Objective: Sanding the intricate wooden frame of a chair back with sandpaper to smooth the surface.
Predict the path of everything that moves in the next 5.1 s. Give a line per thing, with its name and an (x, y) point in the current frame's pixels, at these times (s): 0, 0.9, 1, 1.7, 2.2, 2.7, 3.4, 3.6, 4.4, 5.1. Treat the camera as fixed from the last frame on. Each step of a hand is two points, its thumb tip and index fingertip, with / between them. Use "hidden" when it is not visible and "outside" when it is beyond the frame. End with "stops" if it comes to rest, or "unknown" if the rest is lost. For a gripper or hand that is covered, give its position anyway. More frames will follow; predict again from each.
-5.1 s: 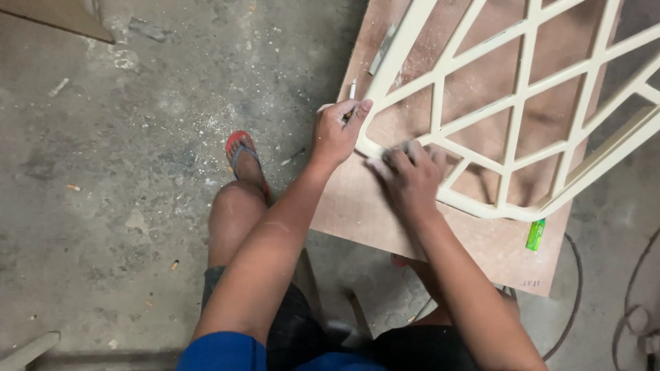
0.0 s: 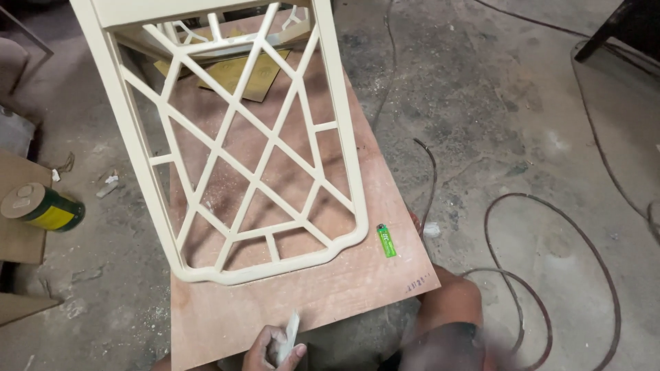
folded pale sandpaper: (289, 338) (235, 260) (235, 258) (231, 246) (242, 222) (229, 240) (235, 237) (226, 249) (243, 179) (254, 191)
left hand: (306, 344)/(283, 351) (246, 274)/(242, 257) (245, 269)/(244, 254) (269, 282)/(246, 238) (278, 264)/(254, 219) (227, 273)/(239, 247) (232, 269)/(243, 246) (225, 275)/(234, 249) (289, 213)/(248, 174) (301, 222)/(255, 181)

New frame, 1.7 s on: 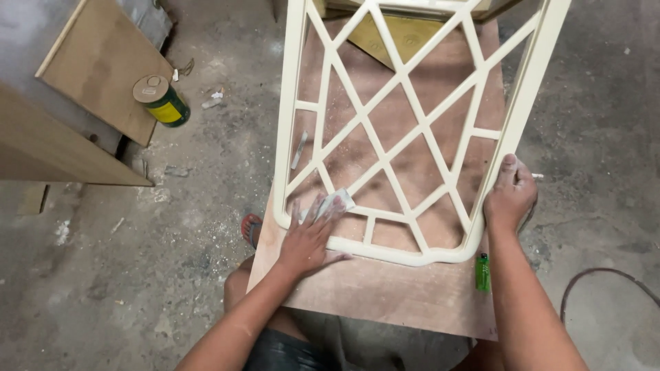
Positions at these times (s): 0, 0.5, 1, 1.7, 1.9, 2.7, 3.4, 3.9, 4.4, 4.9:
folded pale sandpaper: (334, 204) (352, 186) (333, 197) (339, 197) (328, 205) (379, 146) (386, 162) (379, 160) (399, 142) (405, 134)
left hand: (359, 254)/(348, 202) (372, 241)/(364, 187) (320, 227)/(339, 207) (326, 226)/(343, 208) (319, 228)/(335, 208) (413, 199)/(384, 142) (423, 215)/(389, 152) (408, 223)/(385, 163) (418, 209)/(402, 150) (429, 199)/(415, 139)
right hand: (511, 156)/(506, 158) (511, 157)/(502, 166) (510, 157)/(501, 164) (509, 156)/(496, 179) (512, 155)/(497, 178) (507, 159)/(494, 181) stops

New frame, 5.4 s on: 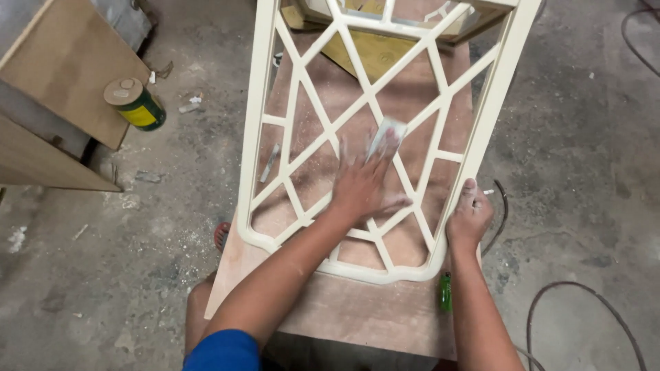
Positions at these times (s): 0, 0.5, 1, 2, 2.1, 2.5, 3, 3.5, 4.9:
folded pale sandpaper: (387, 137) (384, 123) (387, 152) (395, 117) (400, 133) (383, 101) (367, 58) (346, 77) (366, 119)
left hand: (418, 209)/(399, 139) (414, 192)/(396, 119) (411, 215)/(396, 149) (425, 189)/(396, 123) (429, 203)/(398, 134) (421, 164)/(383, 103) (409, 115)/(374, 66) (358, 97)/(341, 90) (365, 145)/(374, 119)

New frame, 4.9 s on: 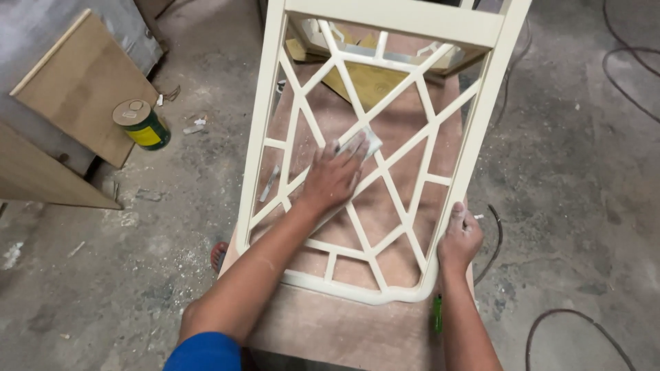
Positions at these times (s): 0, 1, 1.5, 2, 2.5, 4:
folded pale sandpaper: (363, 142) (319, 167) (329, 157) (329, 159) (307, 182) (354, 203)
cigarette: (477, 216) (477, 214) (483, 217) (485, 214) (488, 215) (204, 194)
left hand: (362, 167)/(370, 143) (316, 191)/(326, 169) (323, 182)/(335, 160) (324, 186)/(336, 165) (302, 210)/(315, 187) (209, 206)/(217, 197)
right hand: (461, 203)/(449, 222) (459, 202)/(444, 223) (466, 202)/(455, 216) (467, 203)/(456, 223) (465, 205)/(461, 211) (350, 230)/(352, 203)

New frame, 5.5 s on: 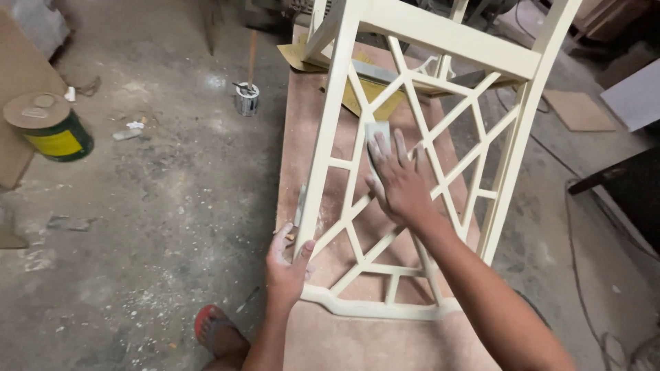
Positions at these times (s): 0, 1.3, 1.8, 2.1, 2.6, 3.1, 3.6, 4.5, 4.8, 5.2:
folded pale sandpaper: (378, 139) (357, 159) (344, 213) (357, 190) (341, 244) (384, 178) (391, 79) (405, 69) (412, 64) (377, 106)
right hand: (366, 179)/(370, 142) (344, 194)/(350, 151) (338, 246)/(337, 207) (344, 223)/(348, 182) (346, 279)/(336, 244) (371, 213)/(371, 179) (367, 113)/(383, 76) (373, 106)/(392, 69) (381, 103)/(399, 65) (359, 137)/(372, 97)

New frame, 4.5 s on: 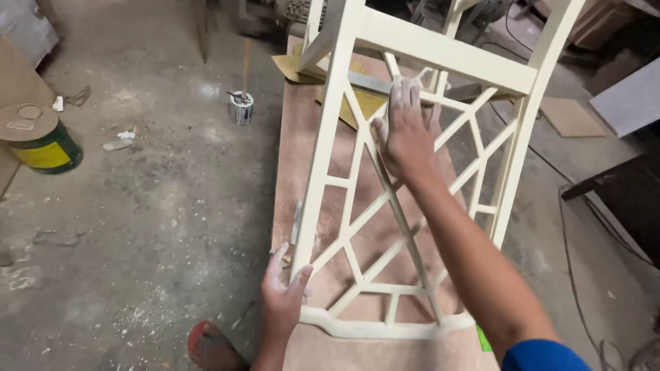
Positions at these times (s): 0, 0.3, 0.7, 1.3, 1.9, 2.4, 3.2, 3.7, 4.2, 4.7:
folded pale sandpaper: (404, 89) (411, 85) (376, 125) (394, 110) (390, 102) (405, 107) (392, 67) (404, 91) (424, 83) (406, 97)
right hand: (371, 126)/(391, 88) (380, 123)/(398, 85) (357, 156)/(371, 116) (371, 140)/(385, 104) (360, 146)/(377, 105) (395, 142)/(399, 104) (380, 95)/(383, 67) (394, 124)/(394, 84) (396, 119)/(414, 83) (395, 130)/(404, 95)

